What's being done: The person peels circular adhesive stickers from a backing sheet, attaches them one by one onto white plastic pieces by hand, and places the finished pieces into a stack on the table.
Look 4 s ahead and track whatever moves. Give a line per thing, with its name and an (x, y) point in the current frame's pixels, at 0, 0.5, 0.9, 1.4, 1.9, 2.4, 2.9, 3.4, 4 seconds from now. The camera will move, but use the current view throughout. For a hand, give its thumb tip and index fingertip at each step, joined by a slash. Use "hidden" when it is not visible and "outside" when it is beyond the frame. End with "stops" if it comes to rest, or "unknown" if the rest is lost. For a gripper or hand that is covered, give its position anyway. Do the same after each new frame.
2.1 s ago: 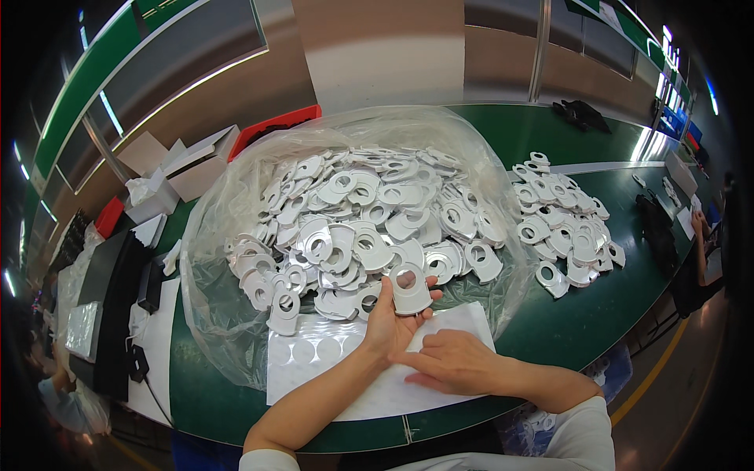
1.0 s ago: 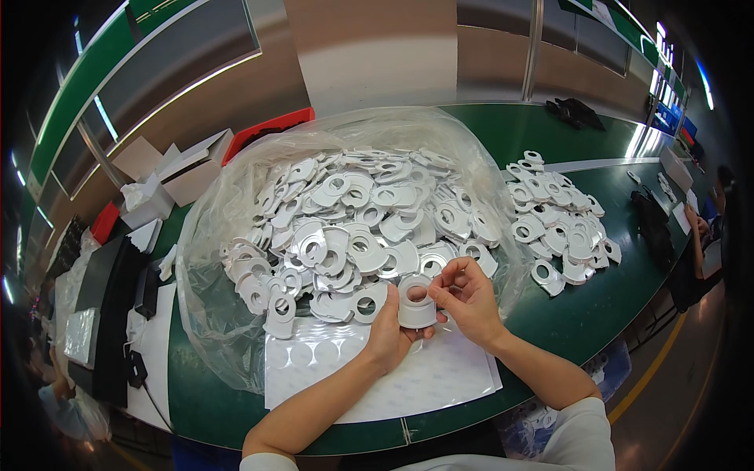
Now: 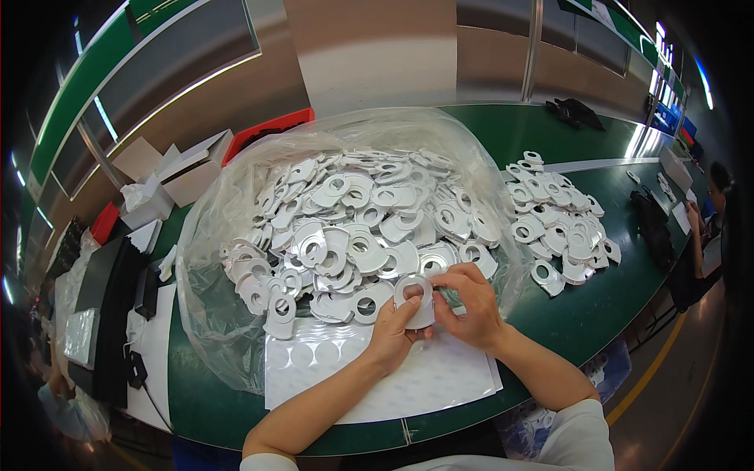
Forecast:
white plastic piece with round hole: (413, 301) (423, 302) (430, 306) (430, 304) (554, 195) hidden hidden hidden hidden
white plastic piece with round hole: (370, 303) (370, 303) (370, 303) (370, 303) (375, 300) (379, 297) (410, 304) (403, 295) (415, 301)
clear circular sticker: (412, 293) (422, 295) (430, 300) (431, 299) hidden hidden hidden hidden hidden
left hand: (414, 296)/(425, 290) (431, 304)/(427, 282) (446, 318)/(439, 287) (447, 321)/(442, 292) (423, 293)/(421, 271) (362, 317)/(359, 305) (403, 275)/(424, 285) (370, 281)/(407, 284) (386, 282)/(429, 287)
right hand: (439, 289)/(439, 276) (439, 290)/(432, 284) (437, 288)/(443, 293) (439, 307)/(452, 294) (514, 220)/(508, 212) (417, 370)/(414, 349) (428, 373)/(424, 346) (427, 373)/(424, 355) (436, 293)/(441, 283)

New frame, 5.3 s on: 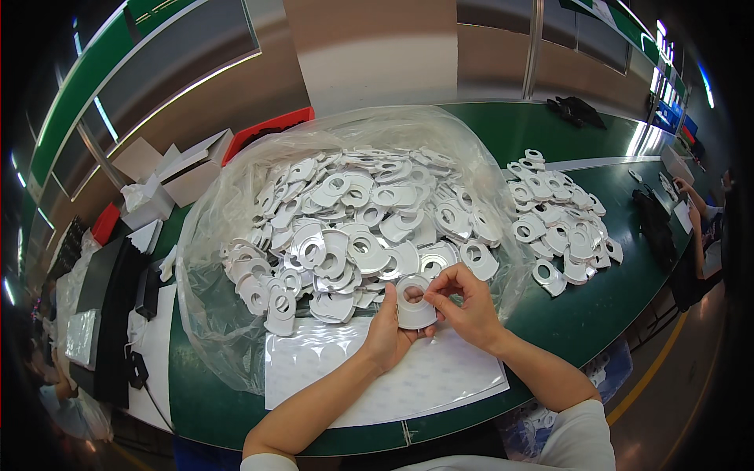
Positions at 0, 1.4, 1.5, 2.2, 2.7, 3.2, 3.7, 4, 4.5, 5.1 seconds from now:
white plastic piece with round hole: (415, 303) (428, 307) (428, 307) (563, 214) hidden hidden hidden hidden hidden hidden
white plastic piece with round hole: hidden hidden hidden hidden hidden (310, 243) (321, 286) (376, 265) (416, 302) (416, 304)
clear circular sticker: (413, 293) (429, 302) (429, 302) hidden hidden hidden hidden hidden hidden hidden
clear circular sticker: hidden hidden hidden hidden hidden hidden hidden hidden (434, 411) (415, 295)
left hand: (386, 283)/(425, 292) (447, 330)/(441, 294) (448, 330)/(441, 293) (343, 259)/(353, 234) (314, 253)/(317, 239) (321, 263)/(314, 249) (337, 308)/(305, 288) (389, 294)/(364, 269) (391, 280)/(429, 284) (388, 282)/(429, 295)
right hand: (429, 298)/(437, 290) (431, 305)/(452, 295) (434, 306)/(452, 295) (507, 228)/(500, 225) (427, 374)/(423, 353) (432, 387)/(432, 371) (432, 385)/(428, 365) (433, 384)/(428, 365) (459, 400)/(460, 396) (431, 294)/(431, 296)

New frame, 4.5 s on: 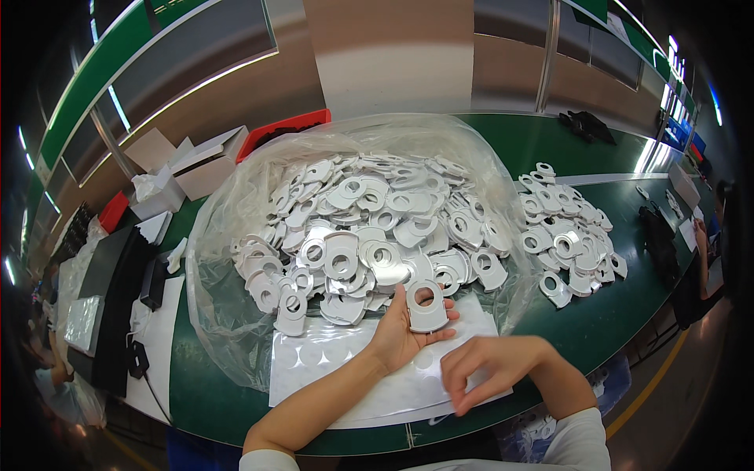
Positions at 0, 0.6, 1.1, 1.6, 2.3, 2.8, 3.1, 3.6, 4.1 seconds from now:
white plastic piece with round hole: (426, 306) (426, 309) (426, 309) (427, 309) (425, 310) (428, 314) (436, 319) (439, 324) (441, 328)
clear circular sticker: (441, 413) (427, 299) (425, 299) (426, 300) (423, 300) (428, 305) (437, 310) (443, 316) (446, 320)
left hand: (403, 284)/(440, 290) (400, 285)/(440, 301) (400, 285)/(439, 302) (400, 285)/(435, 302) (428, 299)/(434, 302) (438, 307)/(442, 305) (445, 312)/(445, 303) (412, 288)/(453, 304) (414, 287)/(459, 307)
right hand: (466, 404)/(467, 400) (442, 299)/(442, 301) (441, 299)/(441, 298) (440, 299)/(441, 299) (450, 303)/(441, 298) (451, 298)/(446, 285) (451, 300)/(446, 295) (450, 303)/(460, 305) (442, 325)/(467, 311)

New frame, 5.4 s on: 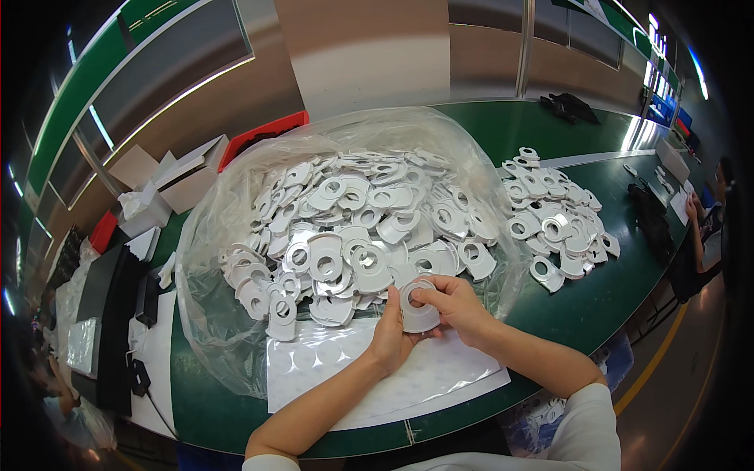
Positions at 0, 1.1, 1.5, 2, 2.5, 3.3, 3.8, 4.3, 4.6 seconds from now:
white plastic piece with round hole: (419, 306) (419, 306) (419, 307) (417, 307) (417, 307) (417, 307) (415, 305) (438, 271) hidden
white plastic piece with round hole: (370, 267) (370, 267) (370, 267) (370, 267) (370, 267) (370, 267) (370, 267) (370, 267) (363, 293)
left hand: (388, 286)/(432, 289) (394, 289)/(428, 284) (393, 290)/(425, 282) (392, 290)/(426, 282) (393, 289)/(427, 284) (394, 290)/(429, 287) (389, 285)/(429, 289) (396, 274)/(423, 280) (390, 298)/(358, 287)
right hand: (417, 292)/(410, 294) (412, 290)/(413, 295) (408, 293)/(408, 294) (409, 291)/(407, 292) (408, 293)/(406, 293) (406, 298)/(405, 293) (418, 306)/(408, 286) (458, 240)/(451, 237) (504, 204)/(513, 179)

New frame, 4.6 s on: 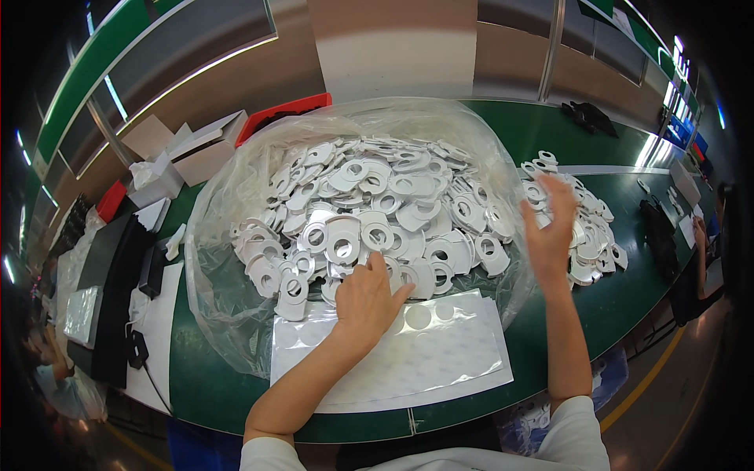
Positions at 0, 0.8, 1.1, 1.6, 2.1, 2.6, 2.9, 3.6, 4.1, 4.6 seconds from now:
white plastic piece with round hole: (379, 278) (412, 283) (410, 280) (412, 279) (417, 287) stops
left hand: (404, 286)/(373, 272) (391, 264)/(423, 263) (379, 263)/(421, 263) (383, 263)/(426, 262) (388, 263)/(424, 278) (391, 265)/(426, 278) (391, 265)/(426, 278) (414, 277)/(428, 280) (416, 285)/(429, 274) (416, 285)/(422, 274)
right hand: (525, 203)/(536, 180) (440, 336)/(443, 313) (437, 341)/(438, 327) (438, 351)/(429, 334) (435, 278)/(437, 259) (433, 277)/(439, 263) (433, 277)/(438, 264) (432, 280)/(440, 269) (431, 278)/(442, 269) (439, 279)/(440, 270)

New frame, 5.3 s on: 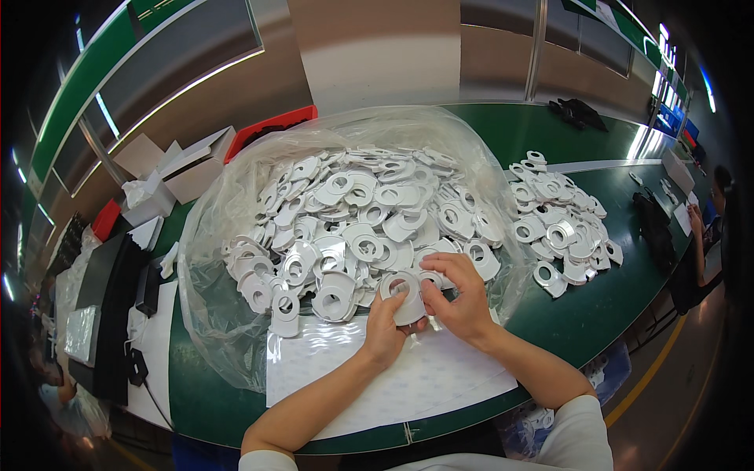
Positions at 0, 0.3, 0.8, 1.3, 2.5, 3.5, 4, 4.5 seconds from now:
white plastic piece with round hole: (404, 298) (406, 299) (412, 296) (423, 303) hidden hidden hidden hidden
white plastic piece with round hole: (333, 296) (333, 296) (333, 296) (333, 296) (336, 288) (406, 287) stops
clear circular sticker: (399, 288) (402, 290) (412, 294) (424, 297) hidden hidden hidden hidden
left hand: (400, 291)/(408, 279) (405, 293)/(415, 282) (428, 304)/(424, 276) (448, 323)/(432, 274) (352, 305)/(328, 295) (370, 264)/(411, 271) (375, 276)/(417, 273) (378, 276)/(420, 277)
right hand: (431, 283)/(426, 265) (424, 288)/(417, 279) (427, 284)/(428, 286) (422, 291)/(447, 292) (456, 257)/(450, 252) (422, 373)/(419, 347) (420, 372)/(420, 357) (408, 379)/(400, 364)

